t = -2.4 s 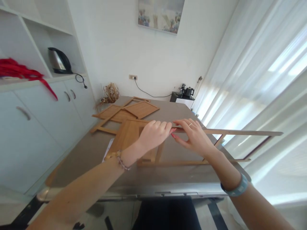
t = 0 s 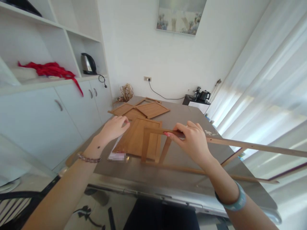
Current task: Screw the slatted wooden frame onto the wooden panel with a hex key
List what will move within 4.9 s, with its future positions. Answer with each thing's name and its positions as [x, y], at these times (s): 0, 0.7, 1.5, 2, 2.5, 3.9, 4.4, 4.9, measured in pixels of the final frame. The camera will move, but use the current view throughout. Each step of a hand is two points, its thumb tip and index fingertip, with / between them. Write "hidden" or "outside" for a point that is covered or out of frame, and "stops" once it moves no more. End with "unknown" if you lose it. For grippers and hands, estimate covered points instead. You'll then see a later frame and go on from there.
wooden panel with raised edges: [139, 137] [138, 139] [140, 132] [147, 128] [158, 123] hidden hidden hidden
slatted wooden frame: [223, 158] [209, 156] [215, 155] [222, 153] [229, 156] [217, 149] [207, 146] [187, 146]
left hand: [129, 123]/[128, 124] [131, 127]/[129, 125] [136, 119]/[135, 118] unknown
right hand: [166, 133]/[176, 135] [168, 133]/[178, 137] [167, 133]/[178, 138] [167, 132]/[178, 137] [167, 131]/[177, 137] [168, 137]/[178, 140] stops

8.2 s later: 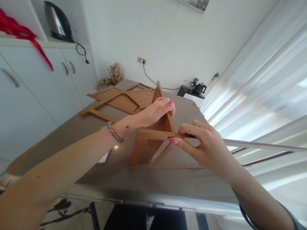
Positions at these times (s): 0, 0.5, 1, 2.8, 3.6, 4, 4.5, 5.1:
wooden panel with raised edges: [162, 124] [158, 128] [158, 120] [155, 113] [154, 105] [152, 105] [150, 101] [151, 102]
slatted wooden frame: [204, 153] [209, 155] [215, 161] [218, 161] [208, 152] [205, 150] [205, 146] [203, 149]
metal hex key: hidden hidden hidden hidden [180, 149] [179, 149] [179, 149] [183, 166]
left hand: [174, 102]/[169, 120] [173, 126]/[169, 128] [164, 149]/[169, 135] [167, 148]/[167, 134] [166, 149]/[168, 135] [166, 150]/[167, 134] [166, 149]/[168, 134] [168, 152]/[167, 133]
right hand: [170, 139]/[183, 144] [169, 142]/[182, 145] [172, 146]/[180, 143] unknown

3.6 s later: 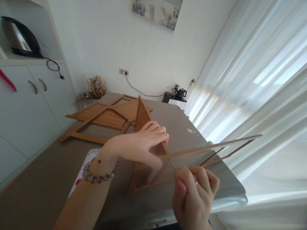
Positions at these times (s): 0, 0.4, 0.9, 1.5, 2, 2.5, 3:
metal hex key: [173, 164] [172, 164] [173, 164] [179, 180] [177, 171] [176, 170] [173, 168]
right hand: [182, 180]/[175, 184] [181, 180]/[173, 184] [170, 178]/[173, 178] [194, 202]/[166, 168] [182, 188]/[184, 188] [180, 179]/[179, 175] [175, 179]/[157, 194]

